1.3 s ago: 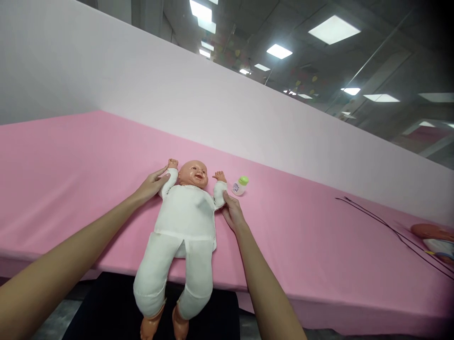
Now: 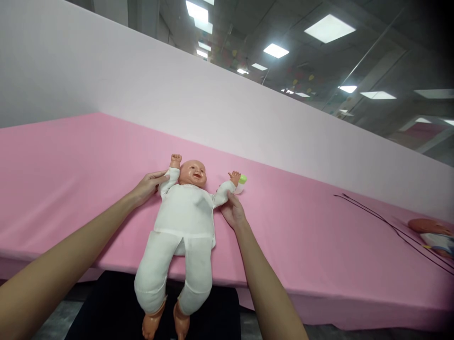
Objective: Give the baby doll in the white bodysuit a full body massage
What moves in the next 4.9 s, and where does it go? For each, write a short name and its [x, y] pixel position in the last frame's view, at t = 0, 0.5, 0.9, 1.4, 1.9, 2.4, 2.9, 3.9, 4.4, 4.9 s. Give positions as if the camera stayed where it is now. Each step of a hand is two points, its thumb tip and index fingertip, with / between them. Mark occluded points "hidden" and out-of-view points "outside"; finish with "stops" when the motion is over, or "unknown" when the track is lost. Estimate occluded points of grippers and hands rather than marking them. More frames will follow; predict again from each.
baby doll in white bodysuit: [184, 226] [184, 226] [184, 225] [184, 225] [186, 225] [186, 224] [186, 224] [185, 222] [185, 214] [192, 217]
left hand: [172, 176]/[176, 175] [172, 176]/[176, 176] [169, 174]/[166, 164] [172, 189]/[178, 179] [162, 171]/[141, 158] [147, 175]/[138, 163] [158, 181]/[166, 173] [171, 191]/[182, 188] [169, 193]/[180, 187] [163, 229]/[168, 219]
right hand: [227, 189]/[224, 189] [236, 185]/[227, 185] [229, 188]/[230, 182] [212, 200]/[214, 191] [231, 187]/[233, 179] [242, 197]/[249, 194] [240, 198]/[239, 192] [216, 208]/[208, 195] [219, 202]/[212, 193] [224, 204]/[213, 194]

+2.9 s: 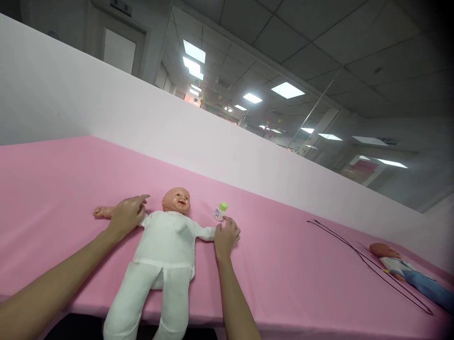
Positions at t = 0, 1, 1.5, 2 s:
baby doll in white bodysuit: [165, 252] [165, 250] [165, 241] [172, 244]
left hand: [142, 207]/[150, 199] [154, 217]/[165, 214] [151, 219]/[163, 213] [142, 258]/[148, 247]
right hand: [220, 224]/[219, 218] [197, 235]/[189, 222] [200, 228]/[194, 219] [204, 231]/[195, 220]

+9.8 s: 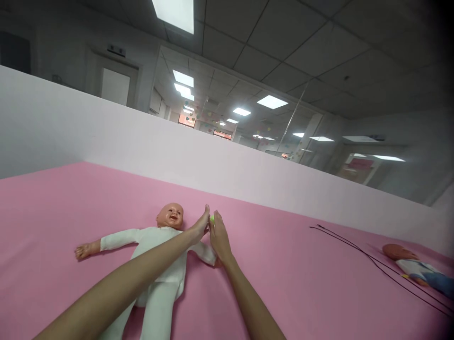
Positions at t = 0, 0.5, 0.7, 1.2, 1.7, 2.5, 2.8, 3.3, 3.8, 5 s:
left hand: [211, 205]/[217, 216] [188, 205]/[194, 199] [171, 198]/[172, 196] [167, 207]/[167, 209] [168, 208]/[166, 211] [165, 210]/[166, 207] [167, 216]/[165, 204] [166, 216]/[165, 204] [163, 214]/[165, 206] [122, 222]/[120, 219]
right hand: [208, 220]/[209, 211] [182, 204]/[183, 193] [189, 201]/[190, 199] [179, 209]/[180, 208] [182, 208]/[180, 210] [178, 211]/[180, 206] [173, 221]/[180, 206] [179, 217]/[180, 208] [185, 213]/[181, 208] [212, 243]/[213, 250]

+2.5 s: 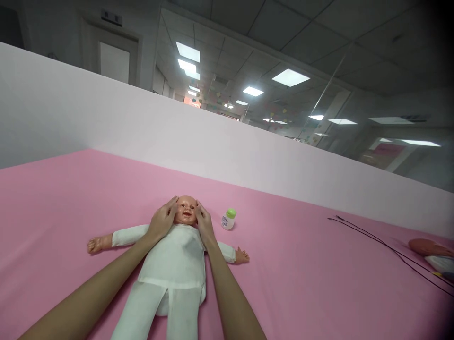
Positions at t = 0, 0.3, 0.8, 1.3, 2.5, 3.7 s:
left hand: [179, 205]/[180, 201] [182, 212]/[178, 197] [181, 212]/[179, 198] [177, 209]/[178, 200] [134, 221]/[131, 216] [158, 254]/[164, 246]
right hand: [195, 206]/[195, 199] [189, 219]/[196, 200] [196, 214]/[196, 202] [202, 209]/[196, 202] [236, 244]/[236, 250] [192, 267]/[184, 263]

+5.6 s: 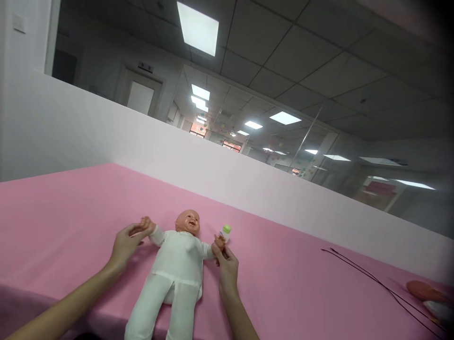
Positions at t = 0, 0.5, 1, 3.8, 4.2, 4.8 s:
right hand: [213, 245]/[213, 244] [219, 246]/[218, 244] [187, 276]/[180, 274] [239, 233]/[236, 225] [232, 241]/[228, 225] [228, 232]/[225, 229]

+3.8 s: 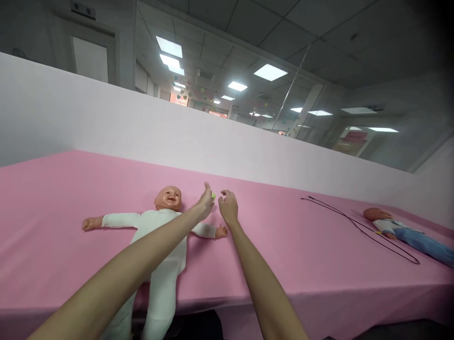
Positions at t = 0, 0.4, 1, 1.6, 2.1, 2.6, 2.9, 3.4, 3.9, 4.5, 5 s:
left hand: [204, 181]/[217, 189] [200, 187]/[211, 194] [203, 187]/[212, 195] [192, 183]/[203, 191] [181, 182]/[196, 183] unknown
right hand: [223, 199]/[220, 192] [218, 207]/[213, 193] [213, 200]/[210, 197] [206, 199]/[203, 193] [178, 197]/[187, 181] [181, 224]/[186, 214] [190, 225]/[197, 215] [209, 226]/[212, 222] [212, 221]/[216, 224] [190, 233]/[189, 229] [186, 205]/[193, 212]

